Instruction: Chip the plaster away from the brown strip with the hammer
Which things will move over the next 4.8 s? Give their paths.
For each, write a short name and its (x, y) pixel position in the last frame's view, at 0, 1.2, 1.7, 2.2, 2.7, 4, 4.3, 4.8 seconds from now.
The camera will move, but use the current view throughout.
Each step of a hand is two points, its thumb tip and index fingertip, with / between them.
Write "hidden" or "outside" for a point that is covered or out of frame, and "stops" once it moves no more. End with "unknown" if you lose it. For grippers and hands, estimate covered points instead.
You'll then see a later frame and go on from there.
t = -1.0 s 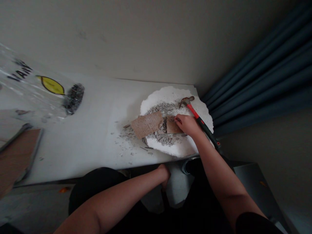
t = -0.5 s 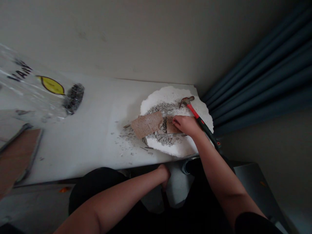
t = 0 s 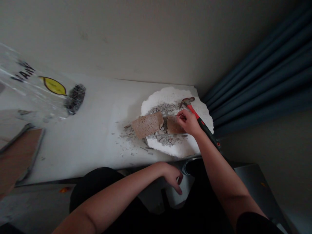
small metal nail: (179, 116) (181, 147) (185, 125) (168, 120) (178, 122) (177, 123) (177, 123) (175, 121)
left hand: (183, 201)/(180, 188) (185, 151)/(178, 147) (178, 127)/(173, 126) (166, 114)/(164, 114) (175, 126)/(178, 127) (174, 126)/(178, 119) (173, 127)/(180, 116) (172, 131)/(180, 116)
right hand: (177, 119)/(177, 119) (184, 152)/(179, 150) (184, 121)/(186, 123) (173, 118)/(174, 117) (179, 114)/(177, 119) (176, 116)/(175, 116) (174, 116)/(175, 117) (168, 119)/(171, 124)

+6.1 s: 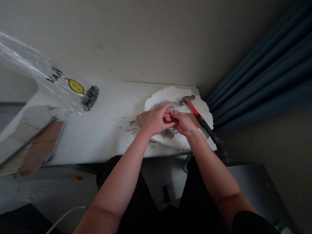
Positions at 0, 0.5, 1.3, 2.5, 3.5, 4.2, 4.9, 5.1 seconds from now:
smooth brown strip with green end: (192, 119) (192, 119) (192, 119) (180, 121) (184, 122) stops
small metal nail: (175, 112) (174, 116) hidden (126, 129) hidden hidden hidden hidden
small metal nail: hidden hidden hidden hidden hidden (138, 133) (164, 109) (166, 109)
left hand: (173, 122)/(175, 106) (176, 117)/(173, 122) (177, 123)/(176, 125) (130, 133)/(131, 136) (138, 137)/(138, 137) (139, 135)/(137, 135) (166, 112)/(164, 111) (171, 112)/(171, 106)
right hand: (169, 113)/(168, 112) (174, 108)/(172, 105) (170, 112)/(166, 111) (190, 115)/(186, 117) (194, 116)/(191, 120) (198, 118)/(195, 121) (202, 126)/(205, 123) (202, 126)/(204, 122)

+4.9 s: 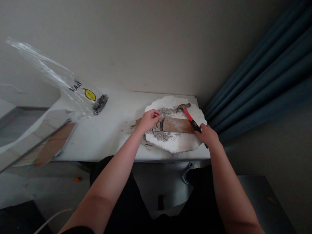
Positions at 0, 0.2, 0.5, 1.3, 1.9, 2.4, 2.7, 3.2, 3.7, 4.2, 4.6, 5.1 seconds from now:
claw hammer with red and black handle: (192, 122) (192, 121) (192, 121) (192, 121) (191, 121) (192, 121) (192, 121) (192, 121) (192, 121) (193, 120) (193, 124) (183, 131)
small metal nail: (160, 115) (162, 115) (164, 114) (165, 118) stops
left hand: (161, 118)/(160, 117) (166, 117)/(166, 113) (165, 114)/(164, 115) (165, 119)/(165, 119) (165, 119)/(165, 119) (165, 121)/(166, 120) (165, 120)/(166, 120) (165, 120)/(166, 120) (165, 120)/(166, 120) (166, 121)/(166, 120) (165, 122)/(165, 115) (165, 122)/(163, 113)
right hand: (197, 132)/(200, 129) (196, 132)/(199, 129) (191, 127)/(194, 123) (189, 125)/(193, 122) (189, 125)/(193, 122) (190, 124)/(194, 122) (192, 124)/(194, 123) (191, 124)/(194, 123) (191, 124)/(193, 123) (192, 122)/(195, 121) (192, 125)/(190, 119) (182, 136)/(183, 122)

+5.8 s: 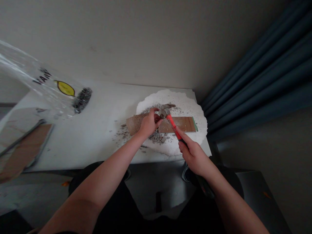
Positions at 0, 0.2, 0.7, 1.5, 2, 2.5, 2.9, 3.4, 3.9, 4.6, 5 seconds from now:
claw hammer with red and black handle: (180, 138) (181, 136) (182, 136) (181, 137) (180, 138) (181, 137) (179, 139) (178, 139) (185, 135) (193, 133) (191, 131)
left hand: (161, 121)/(159, 111) (161, 121)/(159, 112) (161, 121)/(160, 112) (161, 122)/(160, 113) (161, 121)/(160, 113) (161, 122)/(160, 112) (161, 123)/(160, 112) (149, 114)/(149, 103) (125, 110)/(124, 104) (123, 142)/(123, 141) (135, 117)/(135, 116)
right hand: (181, 144)/(176, 127) (180, 144)/(177, 126) (181, 143)/(178, 125) (181, 143)/(177, 126) (181, 143)/(177, 126) (180, 143)/(176, 127) (179, 144)/(176, 128) (177, 144)/(173, 129) (184, 140)/(182, 124) (189, 132)/(191, 119) (189, 132)/(191, 120)

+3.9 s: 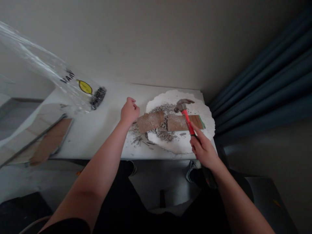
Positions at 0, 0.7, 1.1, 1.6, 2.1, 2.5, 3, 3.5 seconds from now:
claw hammer with red and black handle: (193, 134) (199, 132) (198, 130) (198, 132) stops
small metal nail: hidden hidden (142, 113) (173, 114) (172, 118) stops
left hand: (136, 108)/(135, 102) (132, 138)/(132, 138) (144, 115)/(144, 114) (174, 115)/(174, 116) (172, 121)/(175, 116) (171, 118)/(171, 117) stops
right hand: (191, 139)/(190, 123) (197, 131)/(199, 119) (196, 131)/(198, 119) (195, 132)/(196, 121) stops

